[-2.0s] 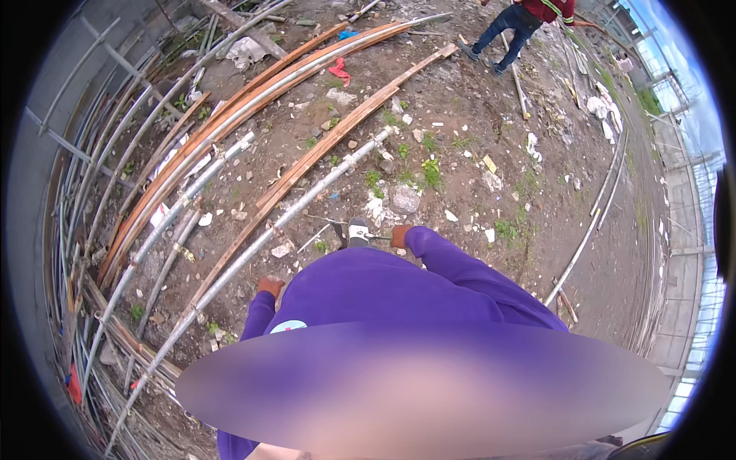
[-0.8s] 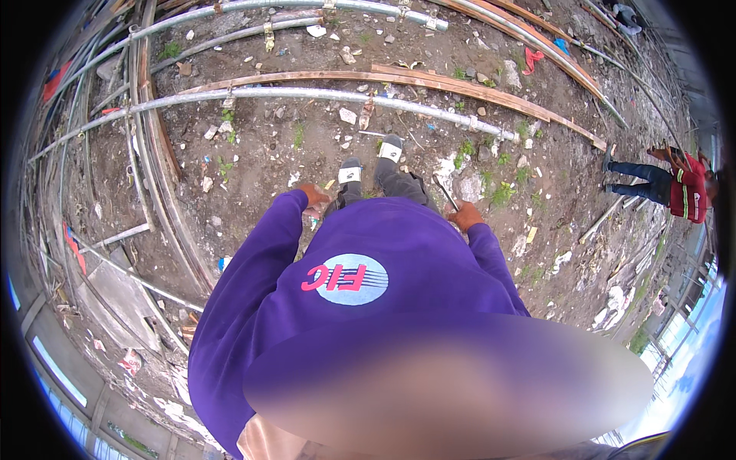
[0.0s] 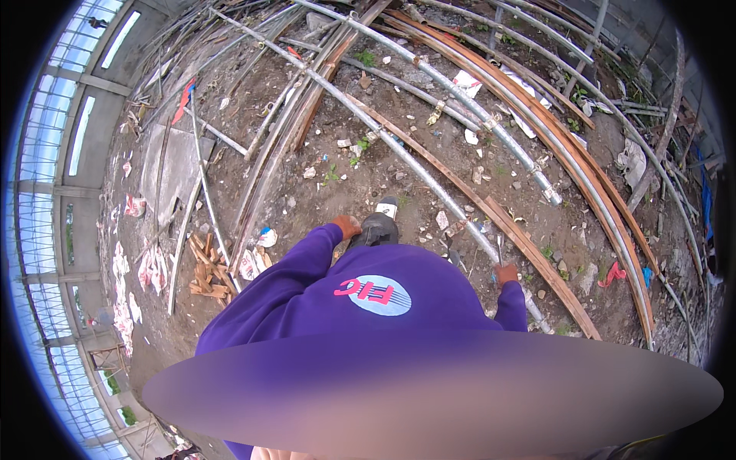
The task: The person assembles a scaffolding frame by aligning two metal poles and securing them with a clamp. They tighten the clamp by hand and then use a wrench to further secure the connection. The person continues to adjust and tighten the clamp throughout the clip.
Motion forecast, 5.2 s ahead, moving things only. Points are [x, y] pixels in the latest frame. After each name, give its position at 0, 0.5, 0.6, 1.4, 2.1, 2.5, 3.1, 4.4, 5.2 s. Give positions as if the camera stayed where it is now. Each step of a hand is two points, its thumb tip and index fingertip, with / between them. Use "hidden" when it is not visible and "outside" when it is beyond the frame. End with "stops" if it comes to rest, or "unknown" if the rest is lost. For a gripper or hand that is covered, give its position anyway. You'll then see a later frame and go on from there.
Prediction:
silver ratchet wrench: [500, 250] [477, 290] [466, 268] [458, 281] [439, 267] [388, 219] [418, 225] [495, 221] [545, 214]
galvanized scaffolding pole with clamps: [423, 67] [423, 67] [423, 67] [423, 67] [423, 67] [471, 126] [463, 104] [449, 113] [446, 116]
metal scaffolding clamp: [550, 194] [550, 194] [550, 194] [550, 194] [550, 194] [546, 208] [562, 215] [548, 229] [543, 233]
left hand: [361, 232]/[358, 229] [362, 180]/[359, 181] [352, 165]/[350, 166] [370, 102]/[370, 102] [446, 90]/[450, 87] [449, 116]/[463, 112] [446, 101]/[451, 102] [430, 107]/[439, 108] [425, 107]/[434, 109]
right hand: [495, 264]/[500, 266] [465, 298]/[465, 310] [456, 279]/[460, 290] [444, 284]/[443, 295] [427, 265]/[421, 274] [377, 213]/[368, 221] [405, 222]/[397, 229] [477, 220]/[469, 224] [529, 215]/[523, 213]

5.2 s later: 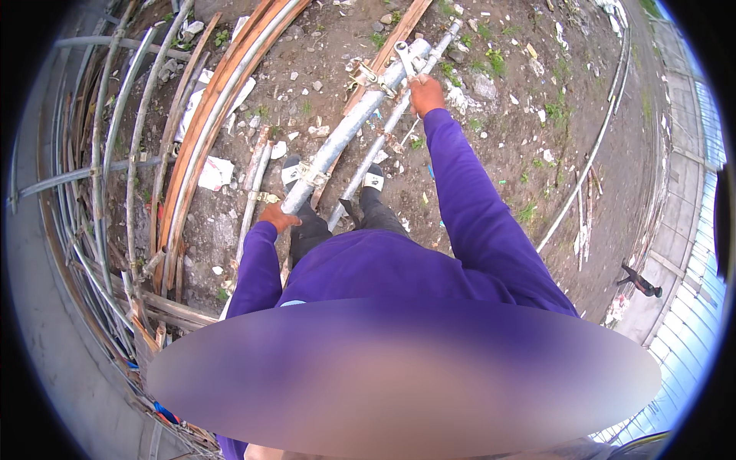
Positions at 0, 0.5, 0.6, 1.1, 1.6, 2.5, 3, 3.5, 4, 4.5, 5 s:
silver ratchet wrench: [406, 61] [405, 62] [406, 62] [410, 69] [417, 63] [421, 25] [441, 50] [411, 38] [414, 67] [402, 64] [402, 50]
galvanized scaffolding pole with clamps: [299, 195] [299, 192] [299, 192] [294, 195] [286, 202] [295, 208] [304, 198] [290, 174] [304, 191] [300, 165] [322, 132]
metal scaffolding clamp: [414, 58] [410, 58] [409, 58] [404, 55] [402, 52] [416, 56] [414, 62] [387, 53] [396, 75] [382, 86] [381, 62]
left hand: [298, 222]/[288, 209] [297, 223]/[288, 209] [297, 223]/[288, 210] [291, 226]/[282, 212] [283, 234]/[273, 219] [286, 244]/[276, 230] [296, 233]/[288, 218] [280, 218]/[268, 204] [293, 226]/[289, 214] [241, 131]/[231, 124] [342, 132]/[332, 136]
right hand: [412, 79]/[409, 86] [411, 80]/[410, 97] [412, 80]/[414, 99] [430, 88]/[428, 89] [483, 84]/[470, 90] outside [503, 35]/[494, 38] [461, 20]/[455, 24] [458, 50]/[453, 54] [446, 47]/[441, 49] [452, 35]/[448, 36]

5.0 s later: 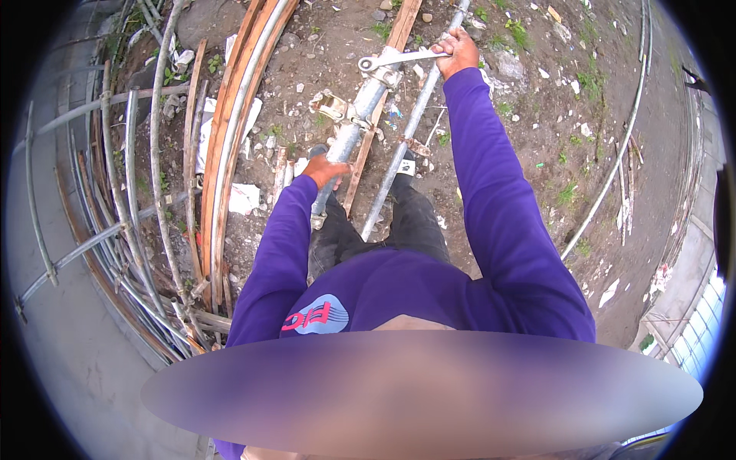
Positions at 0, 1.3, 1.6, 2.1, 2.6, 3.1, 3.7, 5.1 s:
silver ratchet wrench: [401, 59] [386, 86] [380, 88] [378, 85] [388, 89] [400, 74] [399, 29] [367, 29]
galvanized scaffolding pole with clamps: [328, 178] [334, 158] [334, 158] [334, 160] [333, 177] [325, 177] [328, 171] [341, 181]
metal scaffolding clamp: [383, 72] [391, 62] [390, 63] [392, 64] [395, 67] [383, 59] [391, 63] [398, 78]
left hand: [350, 169]/[342, 172] [356, 161]/[345, 162] [355, 162]/[343, 166] [355, 164]/[341, 166] [358, 172]/[343, 186] [346, 175]/[338, 178] [341, 179]/[332, 175] [355, 191]/[341, 188]
right hand: [458, 29]/[454, 32] [398, 117]/[389, 121] [388, 120]/[381, 121] [382, 118]/[381, 115] [402, 123]/[402, 117] [436, 92]/[433, 95] outside outside

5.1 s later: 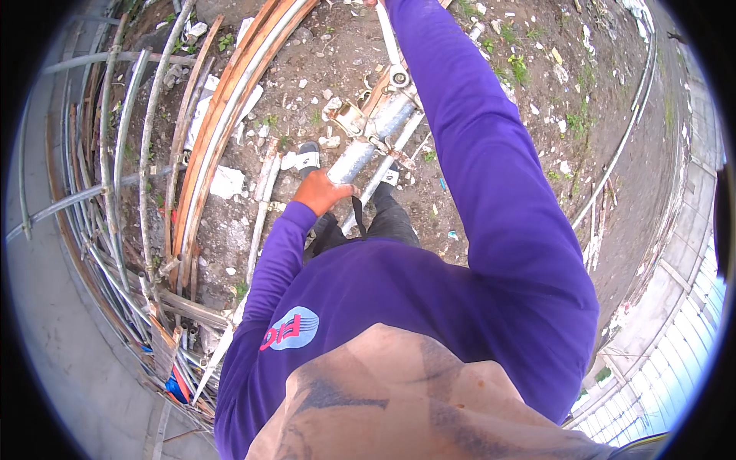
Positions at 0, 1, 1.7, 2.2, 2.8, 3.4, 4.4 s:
silver ratchet wrench: [391, 44] [432, 57] [408, 111] [433, 67] [378, 79] hidden [403, 111]
galvanized scaffolding pole with clamps: [338, 178] [338, 172] [340, 165] [348, 171] [342, 168] [344, 165] [340, 161]
left hand: [351, 190]/[336, 186] [354, 185]/[337, 181] [354, 179]/[340, 183] [362, 184]/[345, 190] [355, 184]/[336, 184] [354, 178]/[338, 178] [357, 172]/[340, 183]
right hand: outside [459, 17]/[454, 22] [416, 143]/[409, 153] [454, 44]/[460, 39] [282, 88]/[293, 82] [322, 36]/[336, 35] [418, 148]/[409, 153]

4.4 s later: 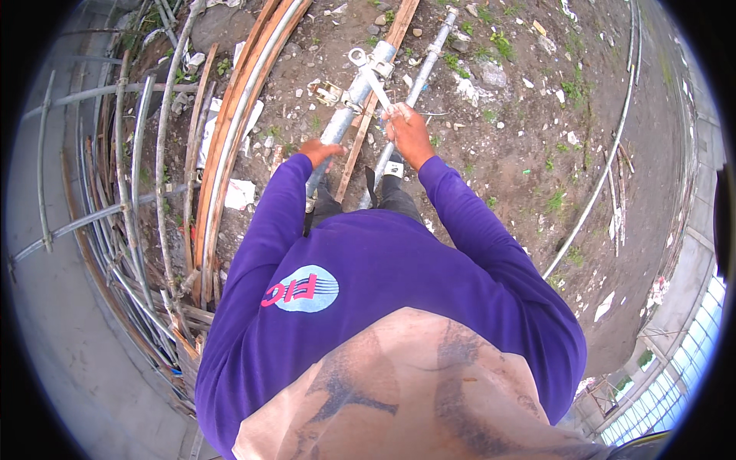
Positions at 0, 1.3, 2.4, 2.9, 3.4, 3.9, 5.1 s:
silver ratchet wrench: [373, 82] [372, 48] [373, 84] [376, 82] [395, 62] [376, 52] [347, 53]
right hand: [394, 113]/[387, 120] outside [370, 142]/[373, 140] [391, 126]/[372, 108] [405, 85]/[404, 93] [378, 76]/[388, 71] [369, 61]/[374, 50]

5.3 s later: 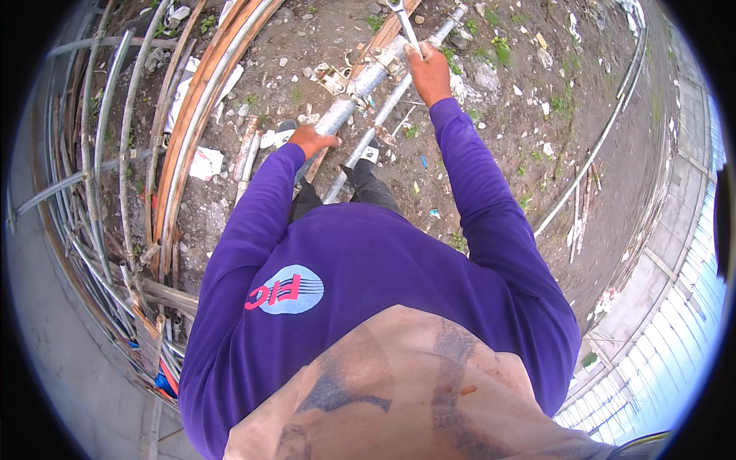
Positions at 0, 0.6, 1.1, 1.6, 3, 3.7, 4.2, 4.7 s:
silver ratchet wrench: [406, 23] [403, 36] [391, 30] [390, 31] [372, 100] [397, 80] [395, 57] [400, 57]
galvanized scaffolding pole with clamps: [323, 130] [323, 131] [311, 147] [322, 131] [299, 147] stops
metal scaffolding clamp: [388, 59] [386, 62] [381, 64] [380, 66] [359, 60] stops
left hand: [335, 141]/[316, 150] [336, 139]/[320, 142] [318, 113]/[323, 135] [351, 62]/[358, 57] [339, 66]/[332, 57] [345, 65]/[334, 55] stops
right hand: [408, 49]/[412, 49] [402, 45]/[400, 54] [395, 40]/[393, 50] [393, 42]/[392, 50] [375, 124]/[374, 127] [385, 102]/[381, 113] [383, 69]/[372, 79] [380, 71]/[376, 73]

